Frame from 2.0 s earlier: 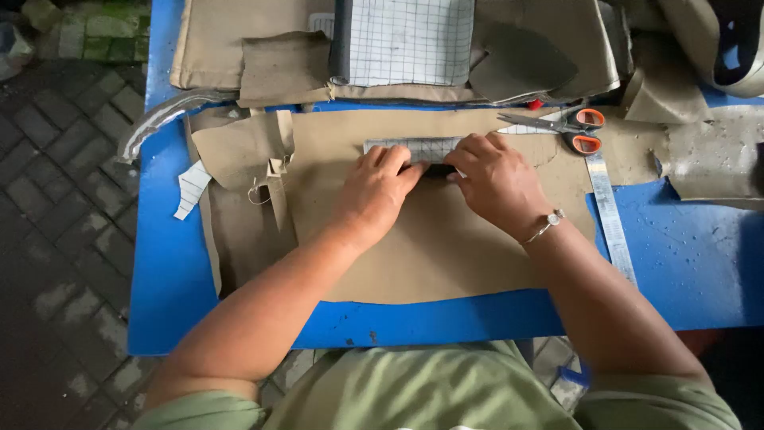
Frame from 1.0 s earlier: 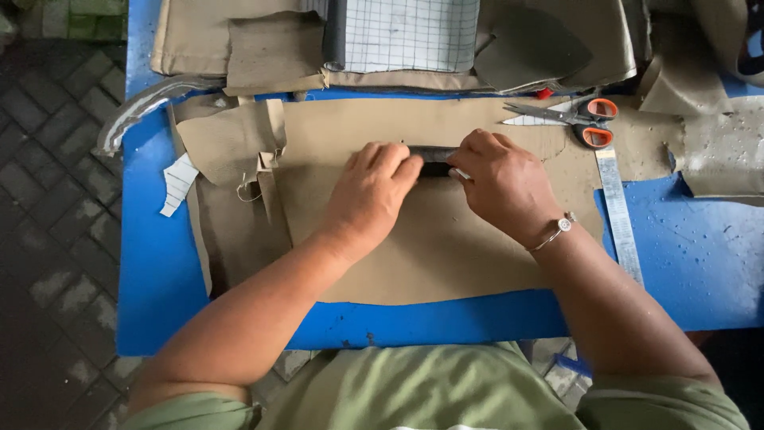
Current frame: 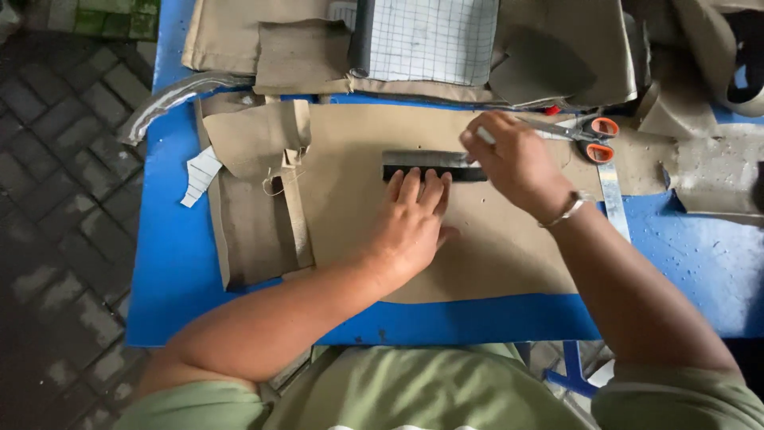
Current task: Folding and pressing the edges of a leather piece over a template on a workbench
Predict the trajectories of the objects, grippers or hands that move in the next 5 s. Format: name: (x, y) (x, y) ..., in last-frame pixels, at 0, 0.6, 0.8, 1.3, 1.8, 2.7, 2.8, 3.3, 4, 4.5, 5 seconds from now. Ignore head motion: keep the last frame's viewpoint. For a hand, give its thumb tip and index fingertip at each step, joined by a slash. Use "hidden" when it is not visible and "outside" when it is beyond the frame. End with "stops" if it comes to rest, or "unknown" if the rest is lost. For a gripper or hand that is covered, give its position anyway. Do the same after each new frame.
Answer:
black leather piece with white grid backing: (433, 165) (430, 164) (429, 165) (430, 163) (433, 163) (446, 181) (448, 185) (448, 167) (445, 168) (455, 182) (476, 121)
small white glue tube: (483, 136) (475, 140) (463, 142) (470, 138) (485, 175) (487, 175) (490, 179) (483, 167) (473, 149) hidden hidden
left hand: (450, 234)/(445, 180) (446, 235)/(445, 183) (444, 233)/(445, 180) (449, 231)/(445, 181) (448, 225)/(443, 179) (422, 186)/(427, 169) (422, 184)/(417, 182) (430, 157)/(430, 148) (424, 184)/(426, 170) (433, 208)/(432, 206) (443, 210)/(435, 201)
right hand: (463, 136)/(467, 131) (455, 138)/(459, 138) (442, 142)/(450, 138) (451, 136)/(454, 136) (465, 185)/(470, 160) (478, 184)/(481, 168) (480, 183)/(482, 174) (467, 196)/(472, 188) (478, 177)/(472, 164) (462, 201)/(454, 166) (474, 177)/(481, 163)

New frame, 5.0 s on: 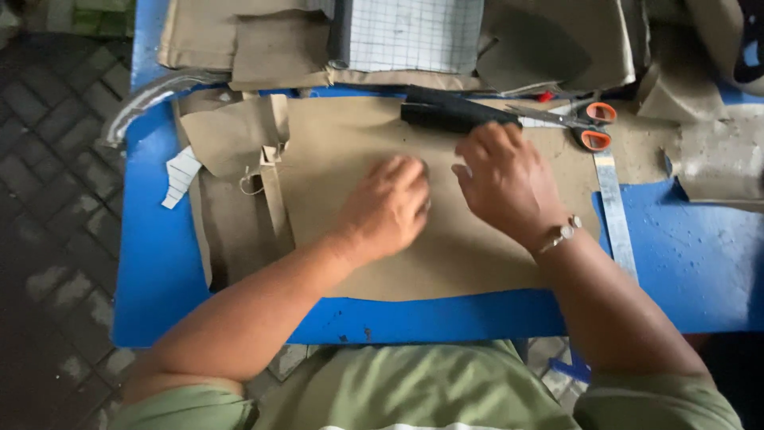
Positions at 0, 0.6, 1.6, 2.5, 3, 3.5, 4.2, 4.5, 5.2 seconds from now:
black leather piece with white grid backing: (460, 111) (438, 152) (429, 169) (427, 183) (423, 170) (427, 167) (419, 126) (420, 110) (417, 120)
small white glue tube: hidden hidden hidden hidden (448, 252) hidden hidden hidden (434, 139)
left hand: (428, 205)/(420, 196) (428, 171)/(432, 150) (438, 154)/(424, 115) (440, 142)/(437, 104) (420, 278)/(422, 254) (386, 151)/(394, 118) (381, 95)/(393, 71) (370, 80)/(388, 54) (456, 267)/(437, 213)
right hand: (459, 171)/(466, 155) (452, 168)/(447, 161) (441, 232)/(437, 230) (437, 262)/(427, 263) (445, 255)/(440, 246) (463, 157)/(457, 121) (452, 88)/(474, 48) (457, 62)/(466, 54) (410, 139)/(405, 141)

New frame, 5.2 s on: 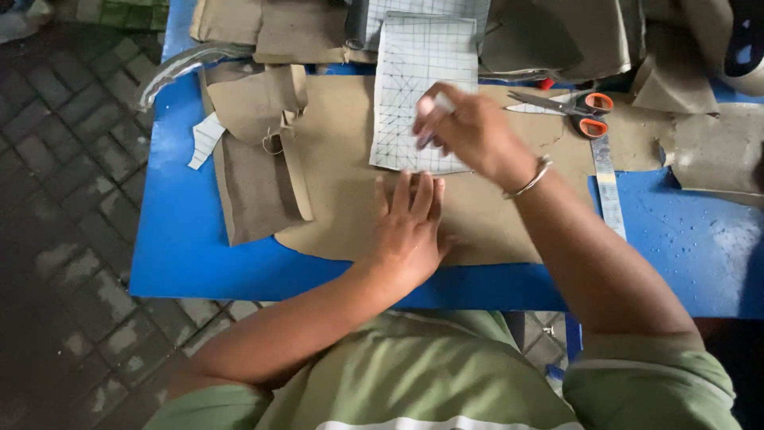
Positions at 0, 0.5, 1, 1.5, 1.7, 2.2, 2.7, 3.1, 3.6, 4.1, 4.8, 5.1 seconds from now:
small white glue tube: (439, 107) (395, 142) (411, 143) (445, 151) (469, 150) (409, 155) (464, 153) (462, 168) (464, 178) (471, 161) (395, 123) (437, 132)
left hand: (455, 237)/(440, 183) (450, 233)/(432, 197) (450, 234)/(429, 192) (422, 178)/(415, 171) (398, 170)/(394, 179) (380, 141)/(384, 133) (394, 160)/(396, 143) (400, 168)/(400, 163) (395, 164)/(396, 163) (446, 210)/(432, 158) (446, 213)/(426, 172) (448, 219)/(433, 165)
right hand: (417, 106)/(412, 110) (378, 157)/(380, 142) (395, 157)/(398, 144) (433, 158)/(432, 148) (453, 158)/(456, 147) (398, 157)/(396, 153) (446, 153)/(453, 151) (450, 172)/(452, 159) (450, 173)/(447, 166) (460, 167)/(461, 157) (383, 114)/(386, 121) (421, 130)/(426, 125)

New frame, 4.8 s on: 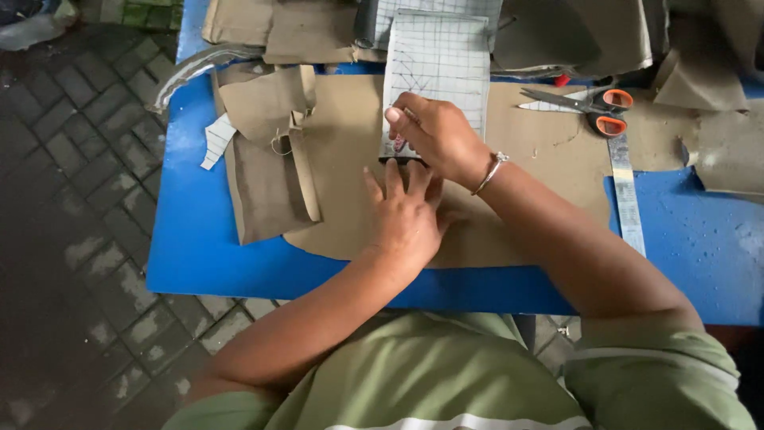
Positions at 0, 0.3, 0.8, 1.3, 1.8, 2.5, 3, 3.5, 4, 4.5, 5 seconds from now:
small white glue tube: (403, 124) (446, 133) hidden hidden hidden hidden hidden hidden hidden hidden hidden
left hand: (455, 214)/(435, 173) (457, 221)/(442, 166) (442, 230)/(438, 176) (443, 212)/(428, 164) (417, 150)/(415, 166) (410, 143)/(412, 149) (409, 150)/(407, 156) (410, 152)/(405, 155) (446, 199)/(449, 156) (460, 204)/(452, 151) (449, 212)/(440, 174)
right hand: (391, 115)/(395, 122) (430, 131)/(435, 125) (463, 181)/(468, 174) (460, 171)/(466, 167) (466, 160)/(468, 163) (474, 150)/(464, 153) (472, 157)/(470, 159) (477, 155)/(470, 158) (475, 157)/(466, 152) (486, 120)/(483, 81) (390, 120)/(388, 97)

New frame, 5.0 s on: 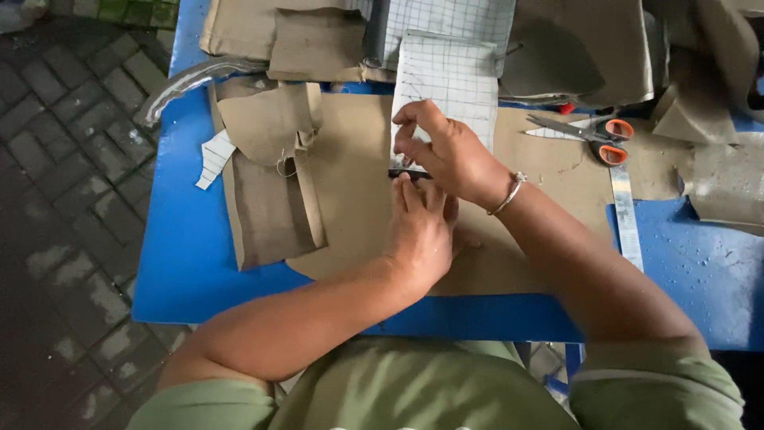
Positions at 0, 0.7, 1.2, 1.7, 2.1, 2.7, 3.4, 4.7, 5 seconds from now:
small white glue tube: hidden hidden (485, 152) (450, 143) hidden hidden hidden hidden hidden
left hand: (454, 235)/(445, 196) (460, 236)/(446, 195) (468, 245)/(466, 193) (464, 240)/(453, 197) (446, 224)/(450, 182) (422, 185)/(419, 179) (422, 176)/(414, 176) (416, 176)/(409, 182) (411, 178)/(410, 185)
right hand: (402, 144)/(400, 121) (388, 150)/(387, 132) (463, 157)/(468, 140) (439, 147)/(436, 129) (471, 186)/(473, 172) (465, 191)/(471, 185) (470, 185)/(467, 179) (476, 178)/(475, 181) (480, 180)/(477, 188)

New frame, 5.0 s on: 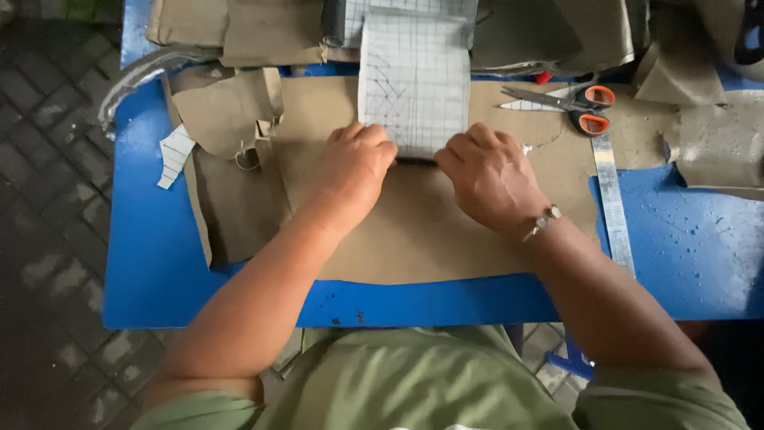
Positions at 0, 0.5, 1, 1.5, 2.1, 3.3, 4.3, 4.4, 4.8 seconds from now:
small white glue tube: hidden hidden hidden hidden hidden hidden (439, 123) (468, 124) hidden
left hand: (382, 163)/(382, 171) (391, 160)/(384, 155) (412, 162)/(410, 158) (440, 209)/(432, 156) (437, 223)/(431, 161) (433, 221)/(420, 182) (435, 216)/(428, 164) (430, 215)/(430, 167) (413, 173)/(415, 170)
right hand: (452, 161)/(451, 169) (456, 157)/(449, 163) (455, 159)/(448, 159) (475, 157)/(457, 112) (421, 123)/(422, 105) (350, 132)/(349, 113) (416, 127)/(417, 109) (451, 130)/(452, 109) (446, 168)/(449, 159)

